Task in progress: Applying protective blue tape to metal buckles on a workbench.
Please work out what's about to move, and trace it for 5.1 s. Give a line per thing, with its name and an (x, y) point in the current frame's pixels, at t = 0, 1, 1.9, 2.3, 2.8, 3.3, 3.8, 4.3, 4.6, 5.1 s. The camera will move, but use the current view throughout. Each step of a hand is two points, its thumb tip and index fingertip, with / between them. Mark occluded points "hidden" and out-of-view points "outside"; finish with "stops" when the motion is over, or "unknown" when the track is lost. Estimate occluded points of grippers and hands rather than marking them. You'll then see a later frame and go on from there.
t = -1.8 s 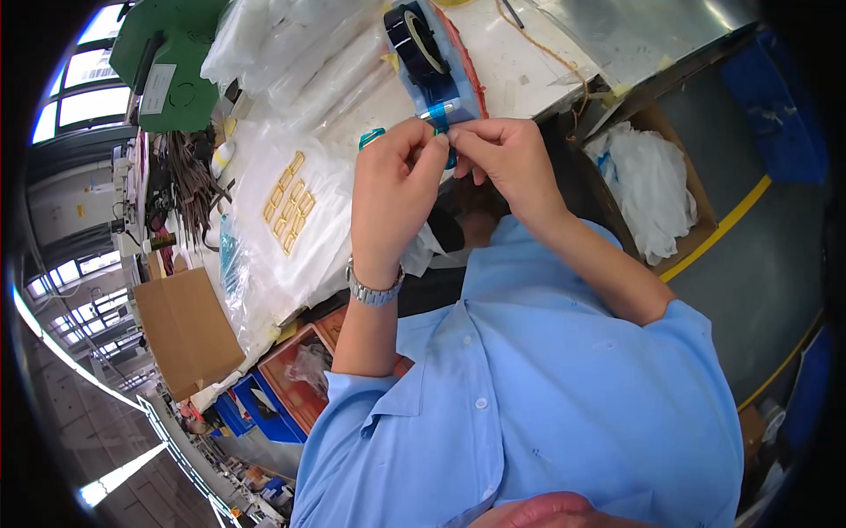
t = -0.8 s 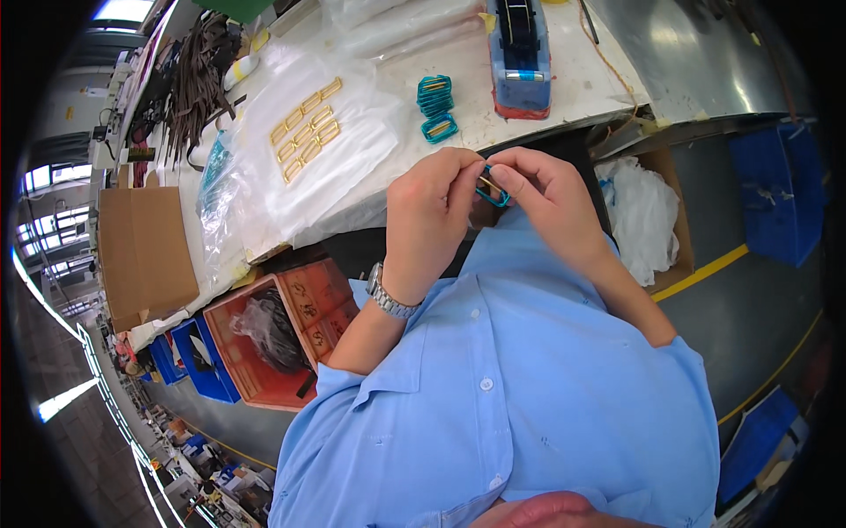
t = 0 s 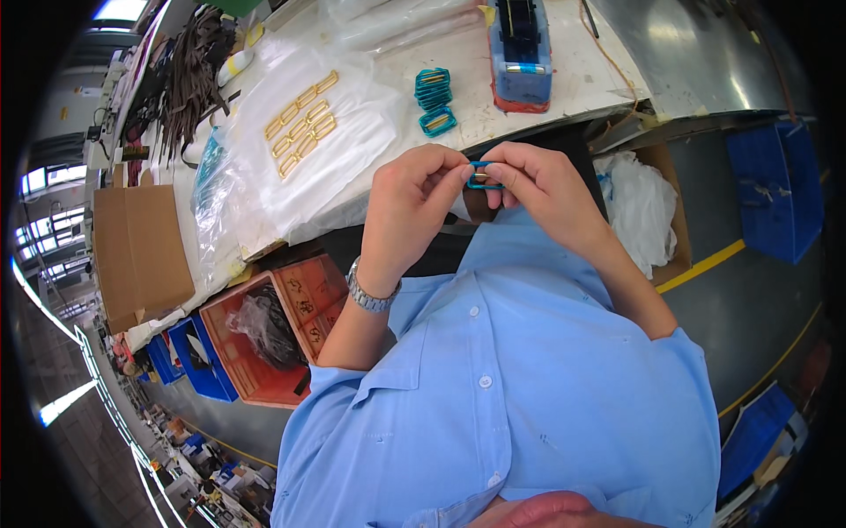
gold metal buckle: (484, 176) (481, 193) (498, 193) (488, 195) (490, 178) (492, 176) (475, 183) (471, 171) (511, 180) (532, 180)
scrap of blue tape: (484, 177) (478, 180) (499, 183) (492, 188) (492, 172) (491, 182) (496, 206) (633, 183) (621, 197) (621, 196)
left hand: (466, 170)/(465, 169) (464, 199)/(459, 204) (485, 195)/(482, 196) (478, 201)/(474, 201) (481, 184)/(480, 191) (476, 184)/(481, 187) (467, 168)/(473, 179) (456, 157)/(470, 158) (501, 161)/(511, 168) (527, 178)/(533, 171)
right hand: (493, 172)/(479, 176) (496, 192)/(491, 164) (519, 185)/(515, 175) (505, 184)/(505, 178) (511, 170)/(506, 158) (508, 188)/(506, 176) (521, 207)/(518, 199) (640, 180)/(638, 185) (628, 189)/(633, 185) (622, 203)/(618, 202)

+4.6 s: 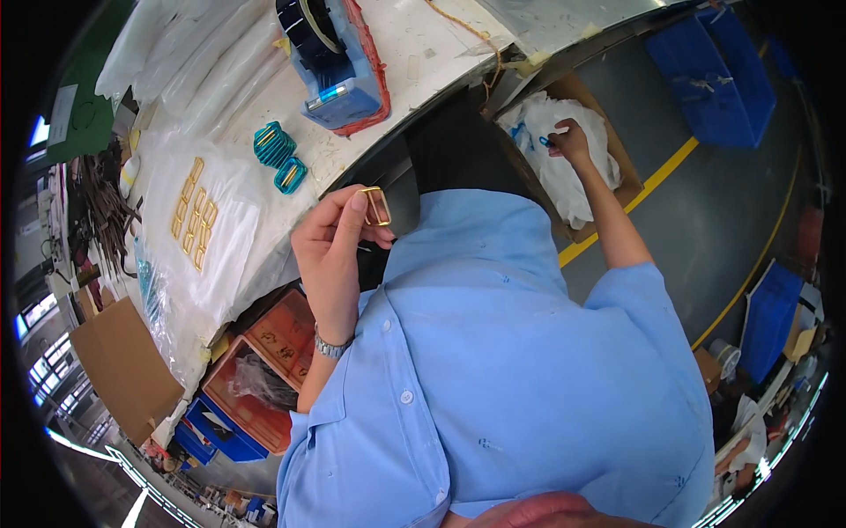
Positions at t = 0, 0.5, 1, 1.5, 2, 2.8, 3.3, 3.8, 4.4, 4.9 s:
gold metal buckle: (375, 206) (398, 196) (360, 195) (342, 194) (306, 183) (340, 144) (345, 143) (346, 147) (354, 133) (353, 131)
left hand: (356, 194)/(374, 190) (389, 198)/(398, 184) (359, 202)/(355, 199) (330, 201)/(335, 189) (296, 187)/(304, 181) (331, 136)/(339, 151) (333, 127)/(340, 147) (340, 123)/(345, 143) (341, 130)/(366, 119) (338, 130)/(360, 125)
right hand: (549, 132)/(553, 126) (541, 154)/(537, 154) (366, 58)/(371, 72) (351, 67)/(360, 69) (367, 142)/(367, 134) (366, 150)/(354, 143) (373, 143)/(356, 143) (370, 143)/(349, 155) (382, 140)/(357, 151) (382, 145)/(352, 145)

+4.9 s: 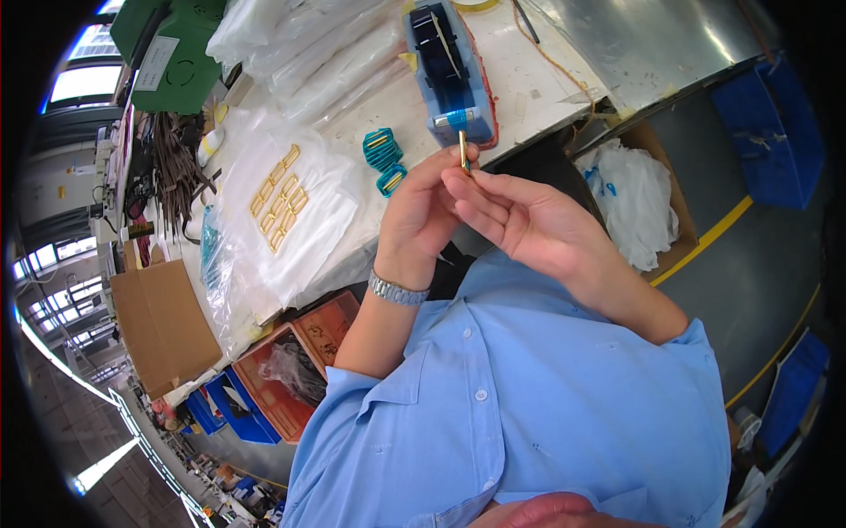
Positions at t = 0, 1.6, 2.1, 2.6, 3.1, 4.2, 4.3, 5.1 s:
left hand: (448, 149)/(468, 149) (449, 162)/(466, 168) (453, 181)/(448, 167) (454, 161)/(456, 173) (454, 151)/(448, 173) (448, 170)/(449, 161) (450, 156)/(451, 148) (453, 134)/(448, 134)
right hand: (491, 171)/(462, 166) (474, 146)/(455, 150) (477, 154)/(449, 156) (482, 176)/(461, 178) (465, 142)/(448, 147) (476, 165)/(457, 166) (477, 162)/(459, 164) (469, 139)/(450, 150)

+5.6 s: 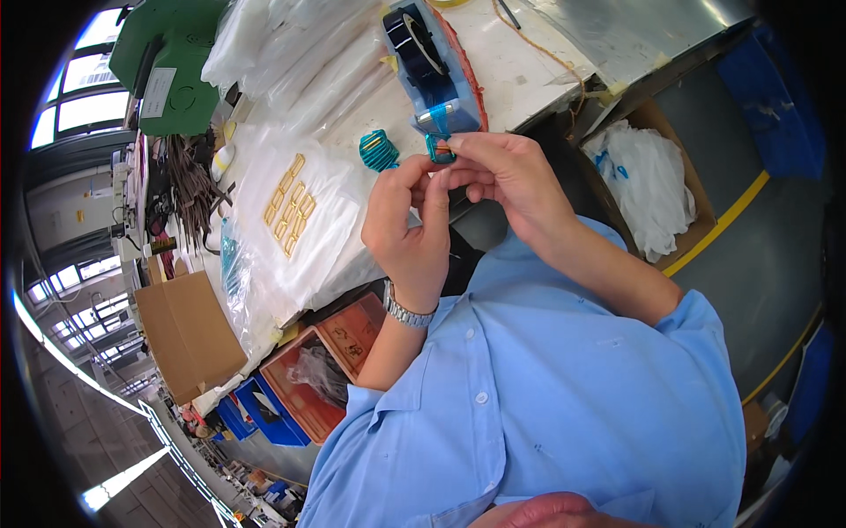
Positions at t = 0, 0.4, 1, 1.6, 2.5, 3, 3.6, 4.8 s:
gold metal buckle: (440, 148) (447, 157) (444, 148) (469, 176) (447, 205) (449, 212) (393, 189) (390, 179)
left hand: (437, 173)/(428, 165) (442, 161)/(439, 165) (435, 144)/(429, 157) (467, 175)/(459, 188) (431, 204)/(428, 204) (435, 214)/(426, 198) (398, 205)/(384, 181) (312, 208)/(307, 207)
right hand: (462, 140)/(440, 150) (469, 156)/(452, 164) (467, 130)/(444, 136) (474, 170)/(464, 175) (463, 195)/(451, 194) (464, 202)/(462, 207) (432, 184)/(426, 193) (443, 90)/(452, 98)

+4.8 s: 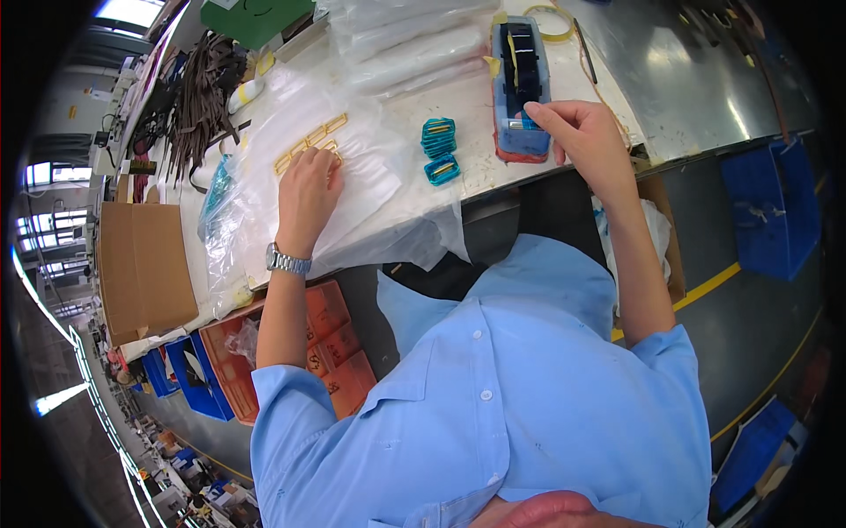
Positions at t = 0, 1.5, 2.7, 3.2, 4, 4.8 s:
gold metal buckle: (334, 162) (516, 191) (513, 191) (519, 192) (511, 177) (511, 170)
left hand: (334, 170)/(329, 168) (514, 184)/(512, 193) (518, 180)/(514, 188) (505, 181)/(521, 182) (503, 176)/(518, 183) (506, 166)/(526, 177)
right hand: (529, 107)/(525, 117) (527, 207)/(511, 191) (530, 199)/(512, 202) (538, 206)/(524, 208) (544, 195)/(527, 208) (530, 157)/(503, 157)

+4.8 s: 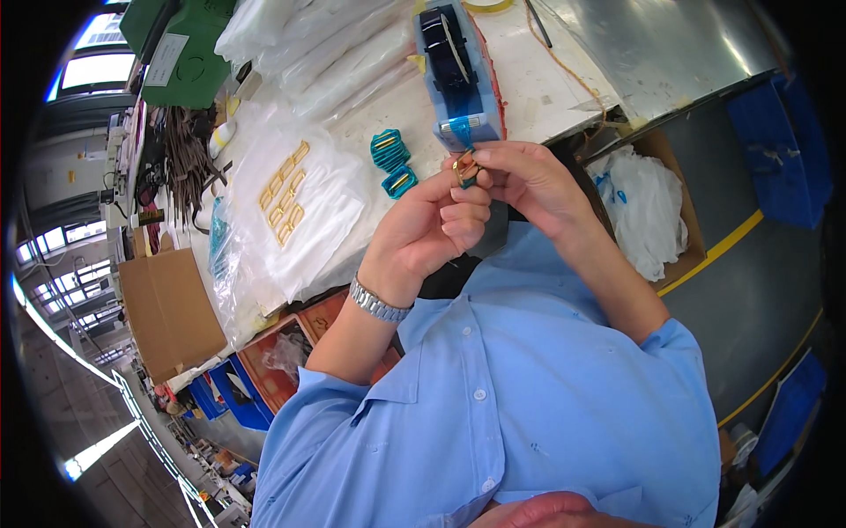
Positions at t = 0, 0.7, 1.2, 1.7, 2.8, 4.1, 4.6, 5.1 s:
gold metal buckle: (467, 169) (462, 182) (464, 167) (457, 167) (457, 161) (487, 206) (481, 204) (474, 192)
left hand: (462, 165)/(483, 173) (462, 199)/(457, 193) (462, 161)/(463, 178) (459, 159)/(455, 173) (457, 165)/(456, 155) (477, 195)/(479, 185) (474, 203)/(473, 192) (458, 202)/(456, 183)
right hand: (487, 149)/(462, 153) (487, 185)/(462, 180) (488, 165)/(465, 165) (472, 150)/(457, 150) (481, 165)/(463, 166) (499, 187)/(486, 186) (490, 195)/(483, 182) (493, 186)/(485, 174)

